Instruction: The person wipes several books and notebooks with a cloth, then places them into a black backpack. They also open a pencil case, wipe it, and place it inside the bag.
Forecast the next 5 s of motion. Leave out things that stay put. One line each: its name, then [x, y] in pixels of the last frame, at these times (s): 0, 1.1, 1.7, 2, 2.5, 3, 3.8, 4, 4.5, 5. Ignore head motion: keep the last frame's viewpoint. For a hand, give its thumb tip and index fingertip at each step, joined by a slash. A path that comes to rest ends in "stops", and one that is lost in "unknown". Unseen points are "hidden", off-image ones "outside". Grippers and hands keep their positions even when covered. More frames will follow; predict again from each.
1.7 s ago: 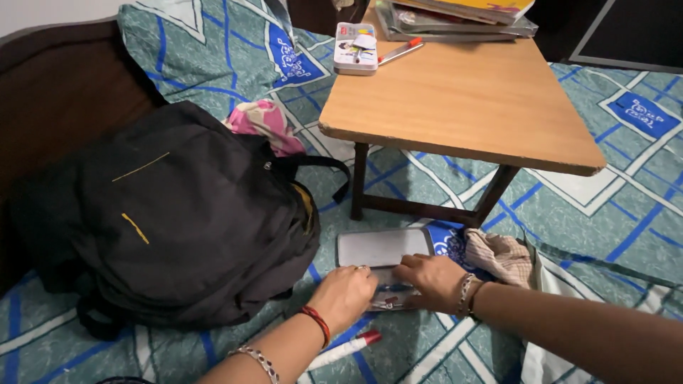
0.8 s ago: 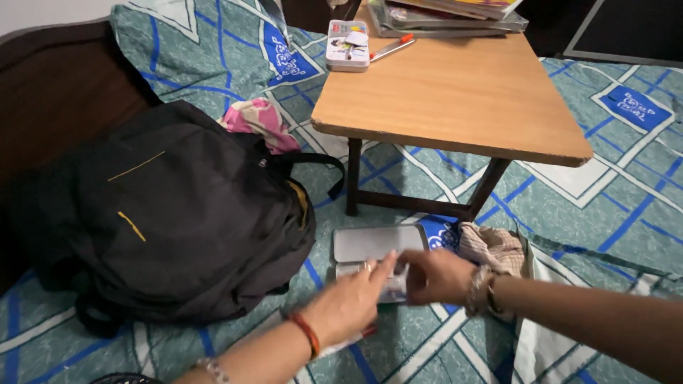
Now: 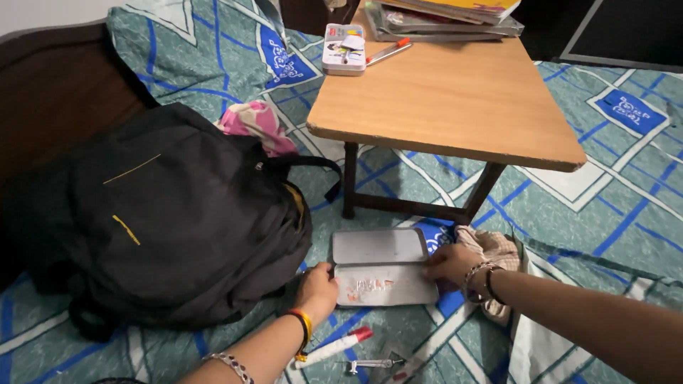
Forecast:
metal geometry pencil case: [382, 267] [402, 269] [400, 267] [396, 250] [399, 272] [399, 255] [394, 215] [404, 236] [393, 264] [380, 262]
left hand: [337, 278]/[330, 267] [352, 285]/[349, 269] [350, 284]/[347, 266] [338, 269]/[335, 250] [332, 277]/[333, 264] [323, 268]/[324, 234] [368, 272]/[330, 225] [353, 244]/[329, 242] [354, 243]/[360, 262] [345, 241]/[355, 253]
right hand: [425, 273]/[432, 268] [429, 247]/[440, 267] [429, 247]/[439, 266] [434, 253]/[435, 256] [459, 268]/[417, 251] [445, 249]/[428, 226] [440, 227]/[435, 218] [439, 233]/[448, 241] [418, 251]/[425, 248] [412, 273]/[412, 253]

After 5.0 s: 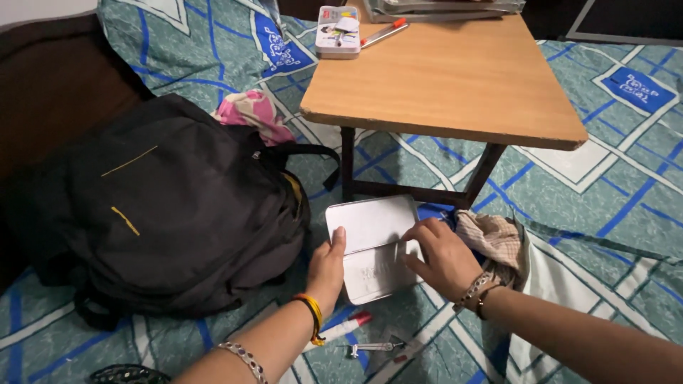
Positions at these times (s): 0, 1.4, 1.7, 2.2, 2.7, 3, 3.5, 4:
metal geometry pencil case: [376, 249] [367, 228] [370, 209] [369, 221] [359, 197] [379, 232] [380, 233] [367, 208]
beige checked cloth: [493, 243] [413, 214] [399, 235] [423, 227] [392, 239] [424, 249] [420, 232] [412, 236]
left hand: [340, 229]/[351, 240] [326, 210]/[344, 221] [332, 208]/[345, 216] [330, 198]/[342, 210] [350, 200]/[361, 216] [342, 195]/[349, 214] [356, 200]/[354, 220] [349, 212]/[354, 230]
right hand: [408, 258]/[408, 238] [405, 247]/[400, 232] [369, 275]/[361, 258] [408, 256]/[397, 240] [370, 224]/[363, 204] [417, 223]/[410, 213] [417, 206]/[406, 196] [378, 240]/[368, 226]

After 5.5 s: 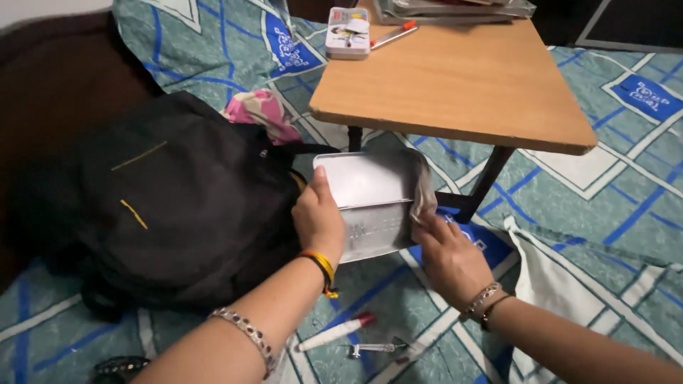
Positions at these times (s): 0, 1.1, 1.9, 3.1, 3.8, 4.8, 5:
metal geometry pencil case: [369, 205] [384, 237] [409, 252] stops
beige checked cloth: [424, 197] [502, 237] [542, 242] stops
clear plastic ruler: hidden hidden [279, 380] [416, 260] [410, 265] [413, 258] [413, 258]
left hand: [319, 168]/[330, 182] [327, 203]/[333, 216] [306, 334]/[295, 308] [374, 267]/[379, 263] [388, 300]/[387, 288] [324, 293]/[328, 288] [309, 325]/[311, 311]
right hand: [424, 255]/[405, 231] [494, 208]/[496, 195] [344, 309]/[326, 294] [457, 258]/[454, 251] [444, 276]/[430, 273] [345, 300]/[344, 290] [345, 316]/[336, 307]

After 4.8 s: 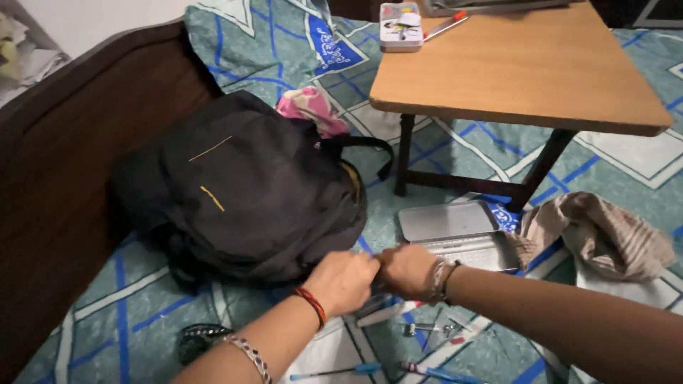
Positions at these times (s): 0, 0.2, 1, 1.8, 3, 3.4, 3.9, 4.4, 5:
clear plastic ruler: hidden [361, 293] [463, 260] [454, 262] [462, 261] [462, 261] hidden hidden hidden
clear plastic measuring scale: hidden hidden hidden hidden [330, 311] [371, 281] [458, 250] [454, 255] [459, 252]
left hand: [365, 277]/[368, 272] [350, 306]/[352, 293] [425, 280]/[431, 277] [428, 291]/[427, 274] [318, 330]/[319, 295] [368, 293]/[366, 252] [434, 279]/[435, 259] [442, 298]/[434, 266] [424, 288]/[427, 272]
right hand: [384, 285]/[382, 276] [383, 301]/[374, 292] [498, 262]/[497, 253] [487, 271]/[474, 250] [338, 317]/[337, 294] [374, 280]/[373, 261] [483, 256]/[485, 240] [480, 261]/[470, 239] [456, 304]/[442, 285]

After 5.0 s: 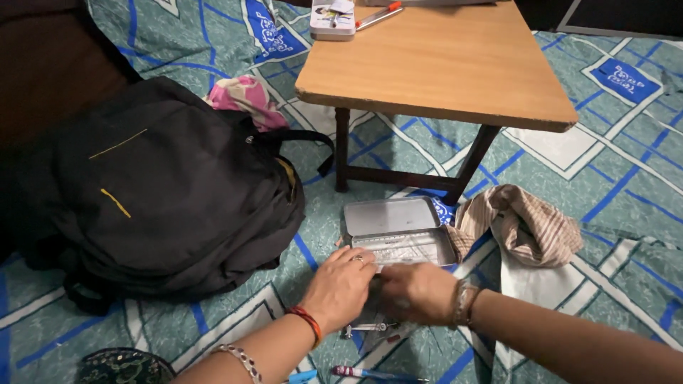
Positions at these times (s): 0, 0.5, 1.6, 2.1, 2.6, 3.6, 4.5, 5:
white pen with red cap: [343, 312] [343, 312] [343, 312] [343, 312] [343, 312] [400, 264] stops
metal drawing compass: [369, 327] [369, 327] [365, 326] [397, 248] stops
clear set square: [393, 330] [394, 263] [399, 254] hidden hidden hidden hidden hidden
blue pen with maroon end: [378, 374] [378, 374] [378, 374] [378, 374] [378, 374] [378, 374] [383, 249] [393, 236]
left hand: [368, 287]/[372, 271] [363, 272]/[369, 263] [342, 282]/[349, 278] [361, 254]/[377, 236] [352, 277]/[358, 259] [359, 267]/[371, 266] [368, 262]/[376, 255] [370, 254]/[379, 244]
right hand: [400, 301]/[387, 283] [402, 275]/[395, 267] [381, 337]/[372, 319] [412, 254]/[411, 249] [393, 269]/[388, 260] [437, 266]/[422, 253] [395, 271]/[391, 258] [410, 242]/[400, 236]

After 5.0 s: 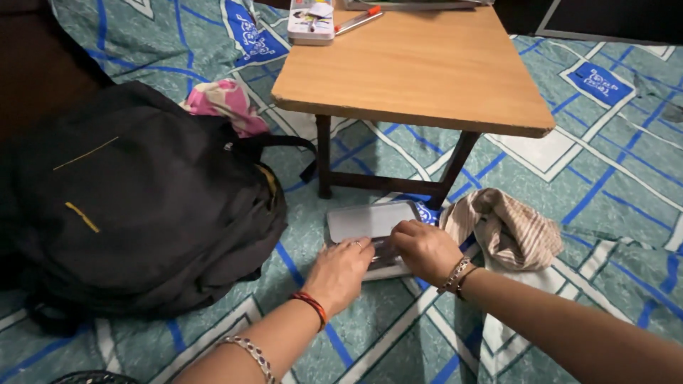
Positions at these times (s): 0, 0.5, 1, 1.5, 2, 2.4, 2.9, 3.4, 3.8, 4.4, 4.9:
metal geometry pencil case: [374, 236] [374, 236] [374, 236] [374, 236] [390, 245] [389, 241] [385, 242] [356, 237] [333, 220] [384, 242] [384, 251]
beige checked cloth: [504, 227] [504, 227] [504, 227] [504, 227] [504, 227] [528, 225] [478, 222] [392, 223] [402, 223] [470, 222] [482, 210]
thin pen with light blue cap: outside outside [376, 264] [398, 260] [398, 260] [398, 260] [398, 260] [398, 260] [398, 260] [398, 260] hidden
left hand: [360, 264]/[369, 253] outside [351, 271]/[352, 266] [354, 237]/[346, 221] [333, 232]/[326, 211] [347, 225]/[339, 217] [336, 224]/[337, 215] [323, 231]/[330, 215] [331, 223]/[338, 211] [332, 228]/[345, 216] [355, 289]/[361, 264]
right hand: [401, 251]/[390, 245] outside/[308, 372] [400, 272]/[398, 260] [436, 216]/[436, 198] [422, 214]/[429, 191] [437, 238]/[441, 209] [450, 205]/[446, 196] [394, 235]/[381, 221] [351, 263]/[341, 247] [469, 195]/[482, 177] [424, 271]/[416, 258]

